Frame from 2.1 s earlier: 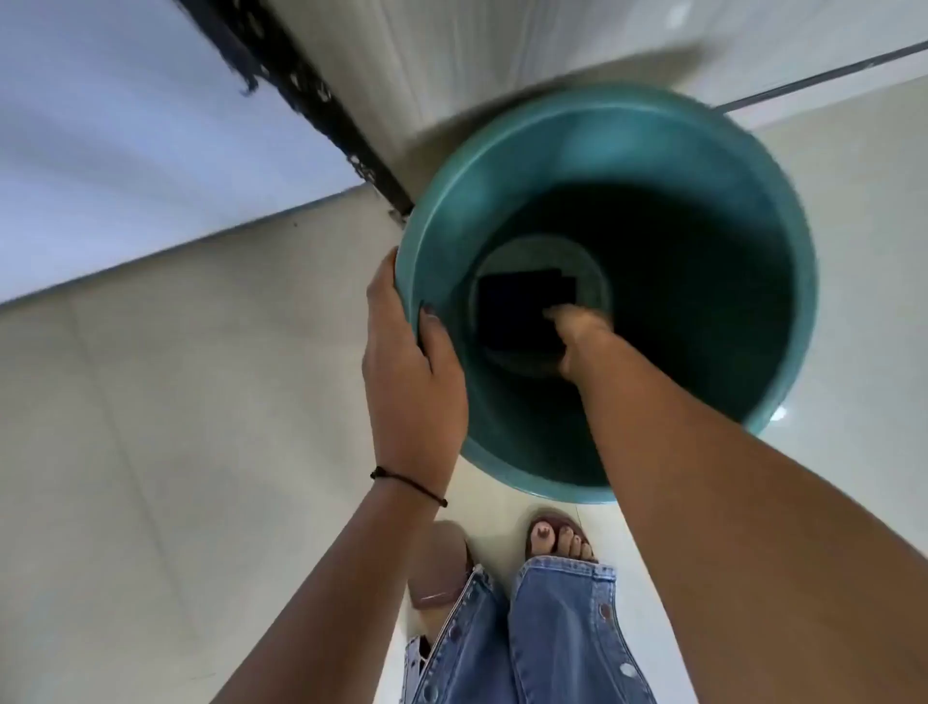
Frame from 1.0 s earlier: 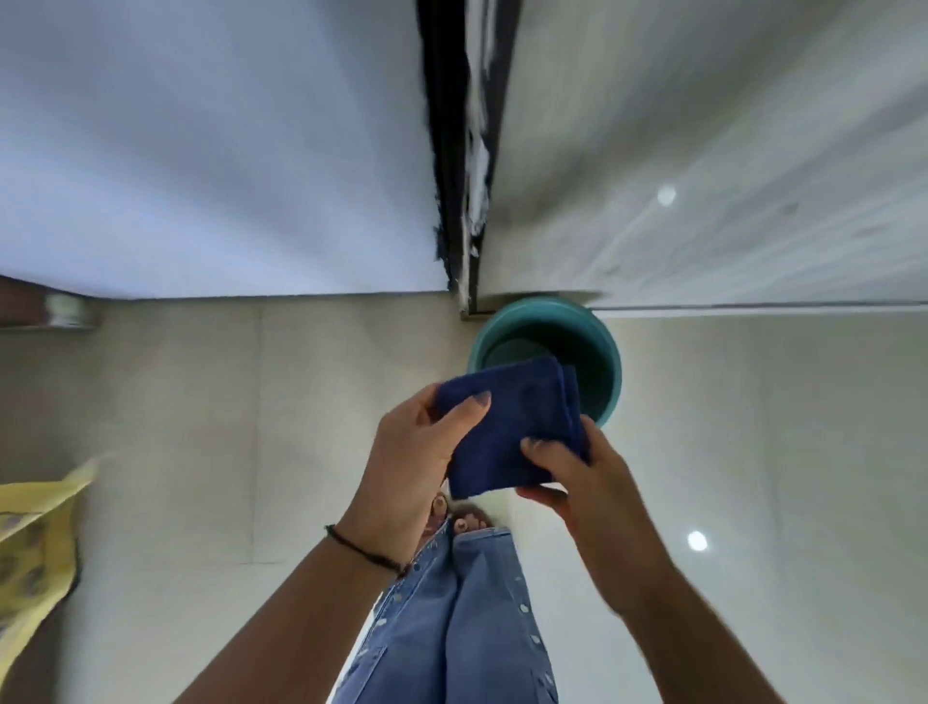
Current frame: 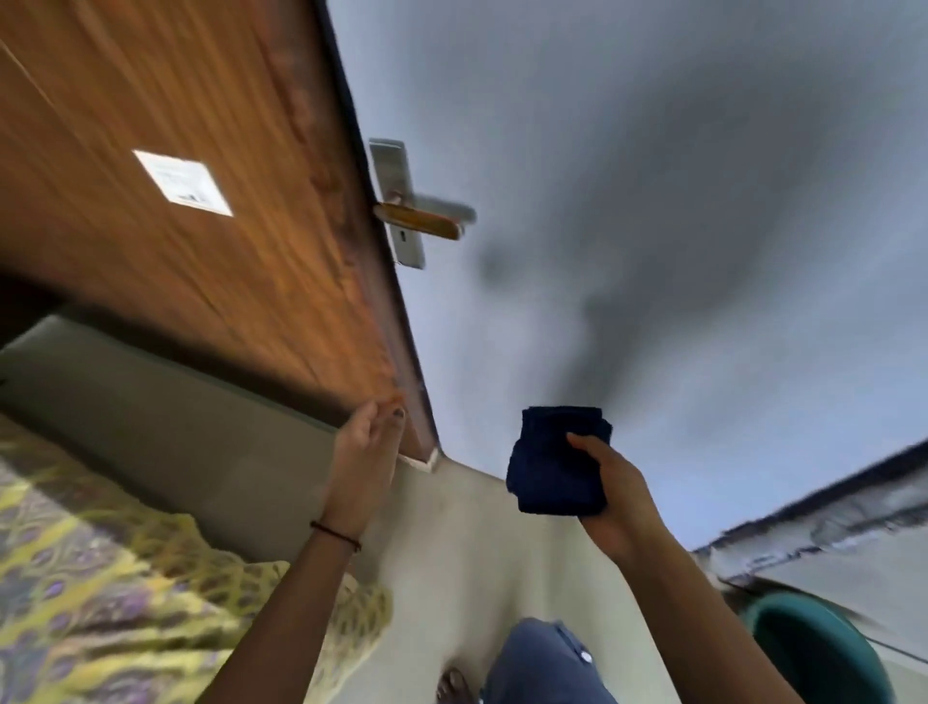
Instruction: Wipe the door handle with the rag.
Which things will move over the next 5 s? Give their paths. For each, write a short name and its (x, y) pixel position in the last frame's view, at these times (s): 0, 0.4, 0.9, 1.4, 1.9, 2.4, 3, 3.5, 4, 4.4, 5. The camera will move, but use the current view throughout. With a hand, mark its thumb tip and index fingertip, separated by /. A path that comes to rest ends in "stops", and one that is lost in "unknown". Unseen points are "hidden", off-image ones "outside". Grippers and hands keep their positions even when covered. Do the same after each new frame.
dark blue rag: (555, 462) (451, 164) (368, 200) (379, 203) (397, 208) (403, 214) (407, 197) (391, 203) (428, 221) (418, 208) (434, 240)
left hand: (400, 410)/(406, 390) (334, 237)/(305, 197) (330, 196)/(291, 137) (335, 203)/(297, 140) (339, 207)/(298, 140) (338, 206)/(297, 140) (335, 203)/(299, 141) (337, 206)/(299, 143) (338, 205)/(300, 142) (339, 205)/(300, 142) (343, 209)/(307, 144)
right hand: (568, 443)/(559, 434) (450, 181)/(458, 155) (339, 212)/(366, 194) (370, 213)/(381, 199) (393, 217)/(413, 196) (397, 218)/(417, 204) (365, 213)/(376, 203) (387, 210)/(395, 190) (421, 215)/(436, 211) (384, 215)/(399, 196) (443, 237)/(454, 219)

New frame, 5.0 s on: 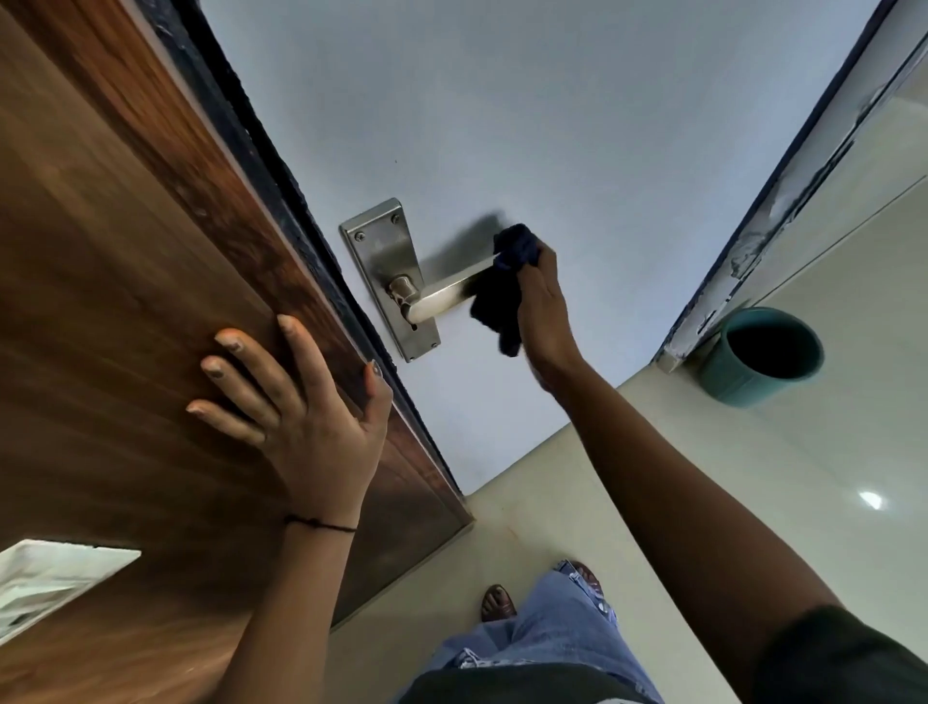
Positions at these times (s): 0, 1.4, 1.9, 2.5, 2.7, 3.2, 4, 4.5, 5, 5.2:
dark blue rag: (502, 287) (476, 315) (425, 343) (407, 354) (394, 347) (490, 336) (503, 289) (536, 269) (385, 330) (394, 310)
left hand: (362, 355)/(272, 307) (358, 361)/(260, 328) (359, 362)/(262, 330) (361, 360)/(267, 320) (363, 359)/(270, 311) (362, 359)/(271, 319) (366, 357)/(276, 314) stops
right hand: (521, 272)/(506, 246) (481, 281)/(475, 284) (442, 317)/(428, 309) (422, 331)/(421, 314) (407, 319)/(424, 302) (509, 308)/(531, 304) (499, 297)/(500, 273) (538, 271)/(523, 248) (401, 321)/(389, 327) (394, 289)/(369, 281)

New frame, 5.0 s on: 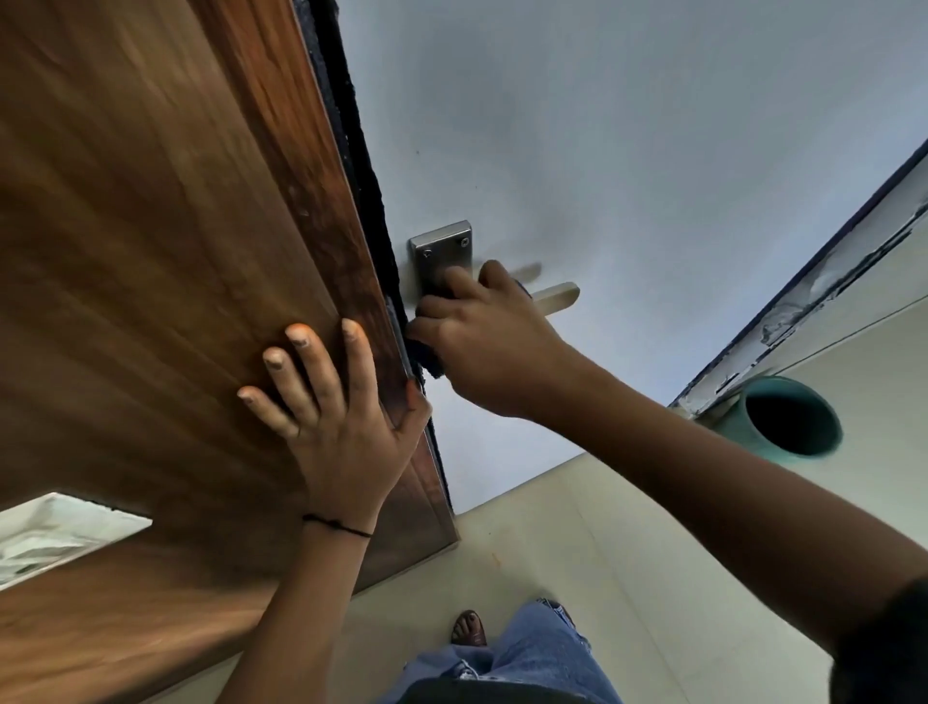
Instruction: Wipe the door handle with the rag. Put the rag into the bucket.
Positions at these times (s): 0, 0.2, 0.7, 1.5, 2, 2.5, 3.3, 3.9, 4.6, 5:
dark blue rag: (429, 345) (442, 328) (464, 314) (581, 306) (539, 345) (451, 373) (472, 405) outside outside (906, 369)
left hand: (413, 370)/(338, 316) (418, 374)/(342, 320) (413, 373)/(341, 320) (406, 368)/(340, 317) (407, 370)/(340, 319) (406, 370)/(341, 320) (407, 375)/(331, 313) outside/(926, 420) outside (898, 372)/(887, 371)
right hand: (448, 340)/(432, 342) (447, 307)/(422, 294) (472, 295)/(441, 279) (575, 290)/(556, 289) (575, 300)/(545, 310) (483, 329)/(452, 345) (460, 364)/(462, 350) outside outside (921, 375)/(925, 361)

